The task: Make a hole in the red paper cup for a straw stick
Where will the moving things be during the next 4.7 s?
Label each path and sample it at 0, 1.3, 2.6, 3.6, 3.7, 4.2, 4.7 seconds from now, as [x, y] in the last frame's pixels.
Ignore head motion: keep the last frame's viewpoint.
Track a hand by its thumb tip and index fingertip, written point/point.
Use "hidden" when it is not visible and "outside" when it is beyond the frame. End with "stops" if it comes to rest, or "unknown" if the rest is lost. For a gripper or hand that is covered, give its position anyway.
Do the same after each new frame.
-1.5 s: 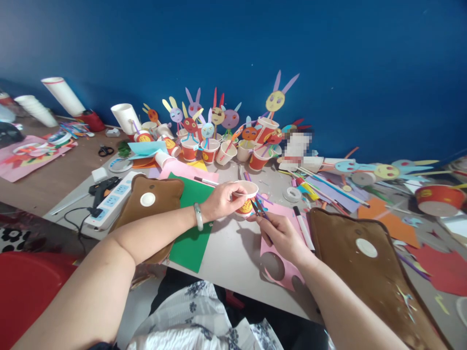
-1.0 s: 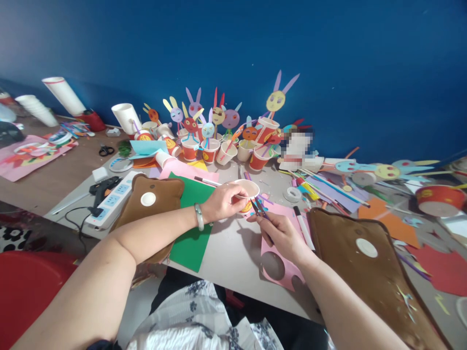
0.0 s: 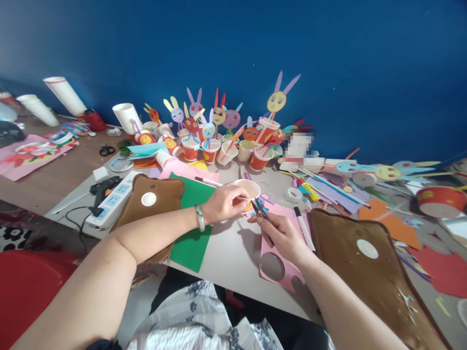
right hand: [255, 216]/[249, 222] [256, 217]/[249, 223] [256, 219]/[249, 225] [256, 216]/[251, 224] [256, 216]/[251, 224] [255, 216]/[261, 229] [256, 217]/[250, 223]

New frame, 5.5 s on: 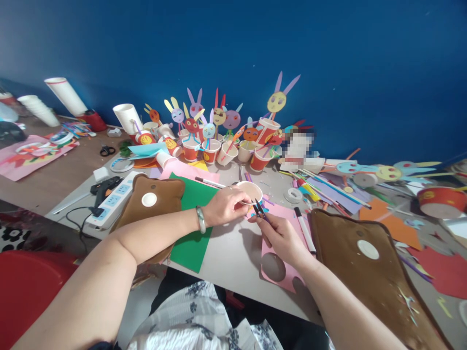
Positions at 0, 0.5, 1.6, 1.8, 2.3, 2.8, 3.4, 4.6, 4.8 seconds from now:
right hand: [255, 216]/[249, 223] [255, 216]/[251, 225] [255, 217]/[249, 222] [255, 217]/[249, 222] [254, 217]/[255, 228] [258, 216]/[261, 225] [257, 218]/[261, 228] [261, 216]/[258, 224] [273, 206]/[275, 226]

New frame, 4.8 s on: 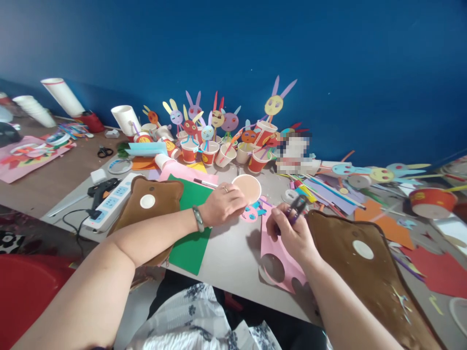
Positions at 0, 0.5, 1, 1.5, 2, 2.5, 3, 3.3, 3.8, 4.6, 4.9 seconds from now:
left hand: [246, 207]/[246, 206] [249, 225]/[254, 228] [251, 200]/[260, 199] [250, 197]/[257, 200] [241, 184]/[245, 189] [242, 186]/[245, 188] stops
right hand: [271, 207]/[273, 227] [263, 212]/[282, 225] [270, 211]/[286, 224] [265, 209]/[280, 221] [261, 208]/[266, 217] [258, 211]/[261, 215] [259, 212]/[260, 217] stops

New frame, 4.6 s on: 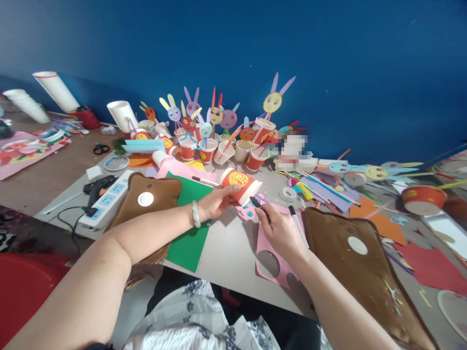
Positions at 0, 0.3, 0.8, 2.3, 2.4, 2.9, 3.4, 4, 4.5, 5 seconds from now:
left hand: [241, 185]/[244, 186] [242, 185]/[244, 187] [241, 185]/[246, 185] [244, 188]/[247, 187] [244, 189]/[248, 187] [244, 189]/[248, 187] [243, 187]/[248, 187] [239, 184]/[246, 184] [243, 192]/[247, 182] [241, 241]/[255, 225]
right hand: [257, 209]/[259, 216] [257, 210]/[259, 216] [257, 209]/[258, 215] [260, 209]/[265, 211] [259, 210]/[264, 211] [259, 211]/[264, 215] [258, 211]/[264, 216] [259, 208]/[271, 214] [265, 207]/[277, 220] [260, 209]/[270, 222]

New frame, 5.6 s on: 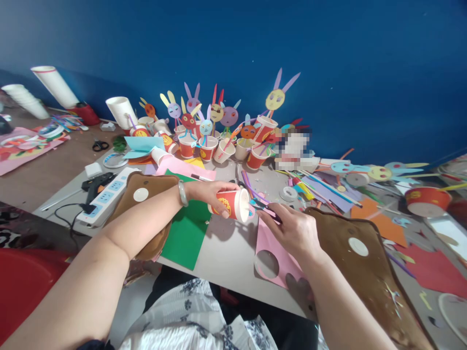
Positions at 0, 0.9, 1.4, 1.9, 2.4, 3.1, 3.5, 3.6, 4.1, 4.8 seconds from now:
left hand: [224, 222]/[241, 202] [228, 225]/[239, 208] [230, 227]/[237, 211] [225, 230]/[236, 213] [221, 232]/[236, 214] [225, 227]/[241, 210] [230, 223]/[243, 207] [230, 223]/[243, 206] [229, 226]/[245, 204] [231, 216]/[241, 203]
right hand: [260, 211]/[267, 211] [252, 215]/[267, 221] [252, 218]/[264, 223] [251, 219]/[264, 226] [252, 219]/[265, 228] [256, 215]/[270, 224] [259, 213]/[272, 223] [260, 213]/[272, 223] [260, 212]/[271, 219] [262, 210]/[272, 213]

